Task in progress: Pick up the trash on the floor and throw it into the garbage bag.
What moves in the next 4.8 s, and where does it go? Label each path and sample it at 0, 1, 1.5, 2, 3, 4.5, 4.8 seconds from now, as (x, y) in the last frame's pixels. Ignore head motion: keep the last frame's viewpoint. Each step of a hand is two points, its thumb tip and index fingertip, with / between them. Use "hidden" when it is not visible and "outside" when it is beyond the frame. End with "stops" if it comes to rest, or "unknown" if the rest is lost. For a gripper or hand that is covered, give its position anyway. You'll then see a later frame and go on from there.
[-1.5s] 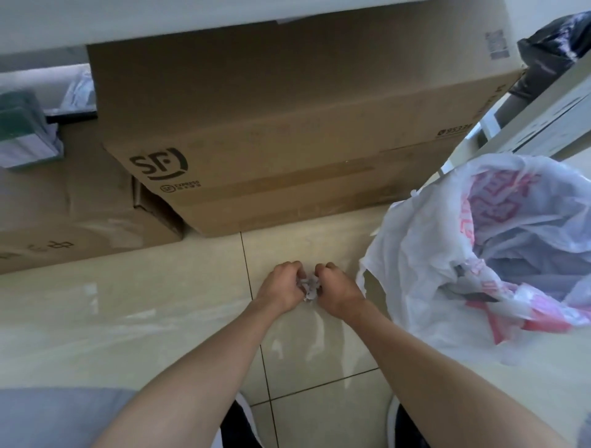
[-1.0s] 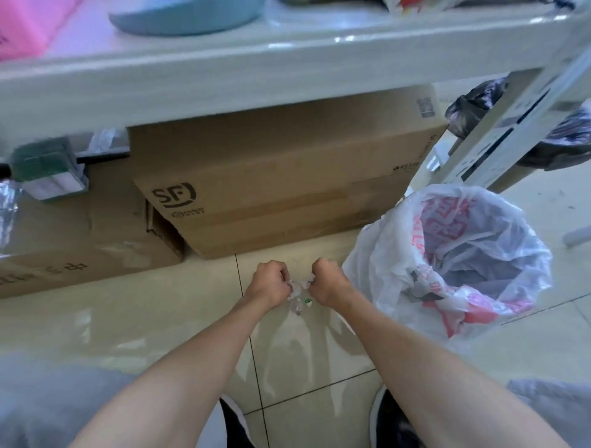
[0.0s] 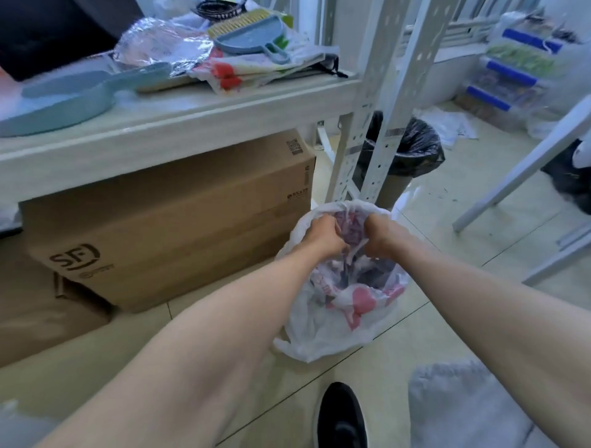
bunch of small paper bits: (233, 336) (233, 336) (224, 329) (226, 335) (341, 241) hidden hidden
left hand: (349, 245)/(343, 236) (201, 334)/(205, 304) (209, 325)/(218, 317) (216, 339)/(220, 335) (329, 246)/(335, 240) (203, 364)/(211, 353) (235, 361)/(233, 345)
right hand: (363, 249)/(364, 232) (241, 329)/(239, 309) (227, 335)/(226, 316) (237, 332)/(237, 328) (351, 236)/(357, 226) (237, 348)/(237, 348) (235, 348)/(236, 345)

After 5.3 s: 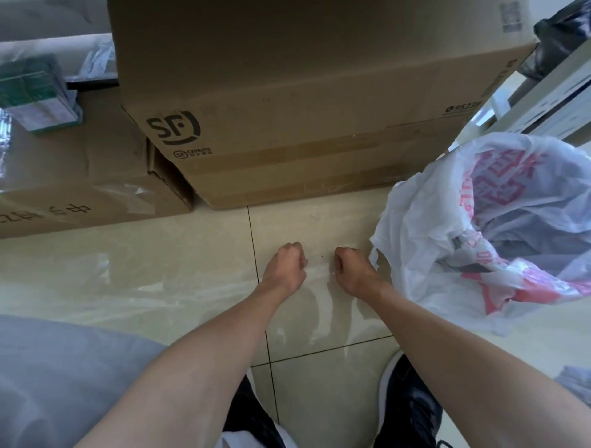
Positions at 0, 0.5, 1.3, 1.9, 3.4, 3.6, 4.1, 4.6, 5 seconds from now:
left hand: (295, 263)/(303, 263) (298, 260)/(307, 259) (278, 209)/(285, 206) (500, 175)/(508, 183) (452, 201)/(435, 201) (451, 201)/(433, 200) (451, 199)/(432, 197) (453, 196)/(434, 195) (479, 172)/(446, 189)
right hand: (345, 268)/(340, 270) (344, 266)/(341, 265) (379, 210)/(375, 214) (584, 173)/(586, 180) outside outside outside outside outside

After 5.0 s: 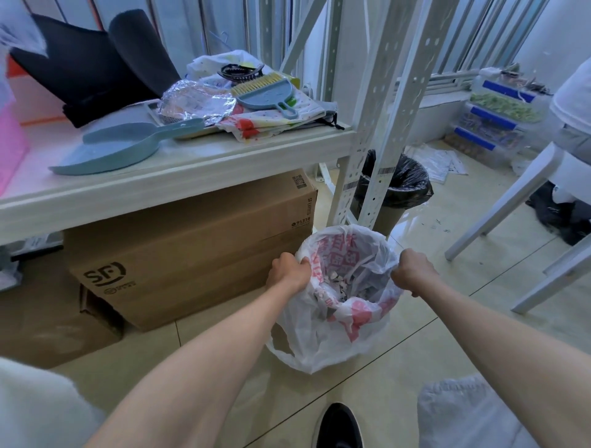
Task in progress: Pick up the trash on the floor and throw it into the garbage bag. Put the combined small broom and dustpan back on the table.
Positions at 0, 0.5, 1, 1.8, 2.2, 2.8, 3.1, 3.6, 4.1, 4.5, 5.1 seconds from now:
blue plastic dustpan: (115, 148) (115, 148) (115, 148) (105, 142) (102, 144) (84, 134) (100, 93) (167, 75) (148, 71) (153, 72) (141, 77)
small blue broom with yellow bristles: (266, 93) (266, 93) (266, 93) (261, 93) (259, 101) (253, 96) (232, 81) (194, 79) (176, 78) (179, 82) (166, 85)
left hand: (306, 257)/(298, 270) (266, 207)/(256, 211) (183, 116)/(200, 137) (165, 114)/(180, 119) (168, 126)/(178, 125) (149, 126)/(159, 131) (167, 131)/(175, 138) (205, 156)/(211, 152) (194, 146)/(210, 141) (189, 146)/(208, 142) (178, 136)/(199, 136)
right hand: (397, 272)/(400, 267) (379, 220)/(386, 217) (330, 140)/(332, 138) (269, 104)/(276, 95) (277, 105)/(277, 95) (274, 102)/(275, 95) (243, 119)/(254, 110) (201, 128)/(209, 124) (191, 137)/(203, 134) (191, 136)/(202, 128) (176, 114)/(195, 115)

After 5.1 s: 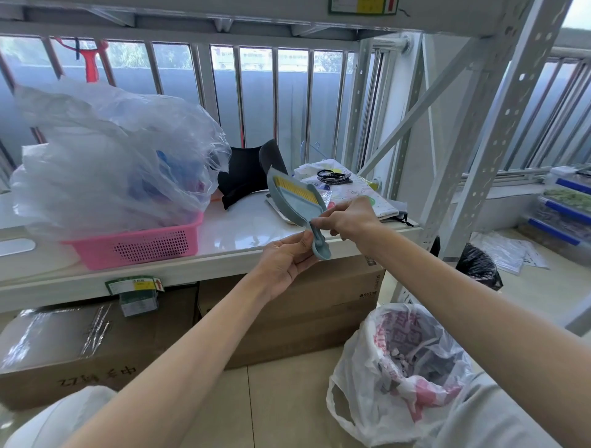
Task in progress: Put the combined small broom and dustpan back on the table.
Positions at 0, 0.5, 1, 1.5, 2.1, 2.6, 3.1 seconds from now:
blue plastic dustpan: (295, 200) (310, 212) (311, 223) (286, 224) (258, 234) stops
small blue broom with yellow bristles: (299, 198) (313, 212) (312, 221) (288, 222) (260, 232) (258, 231) (258, 227)
left hand: (311, 233)/(321, 233) (318, 248)/(331, 248) (285, 217)/(292, 227) (275, 241)/(269, 236) (250, 235)/(242, 243) (249, 232)/(239, 258) (257, 240)/(272, 224)
right hand: (311, 220)/(320, 220) (336, 223)/(339, 218) (335, 216)/(342, 210) (331, 210)/(335, 217) (320, 226)/(326, 215) (320, 220)/(321, 221) (306, 224)/(297, 222)

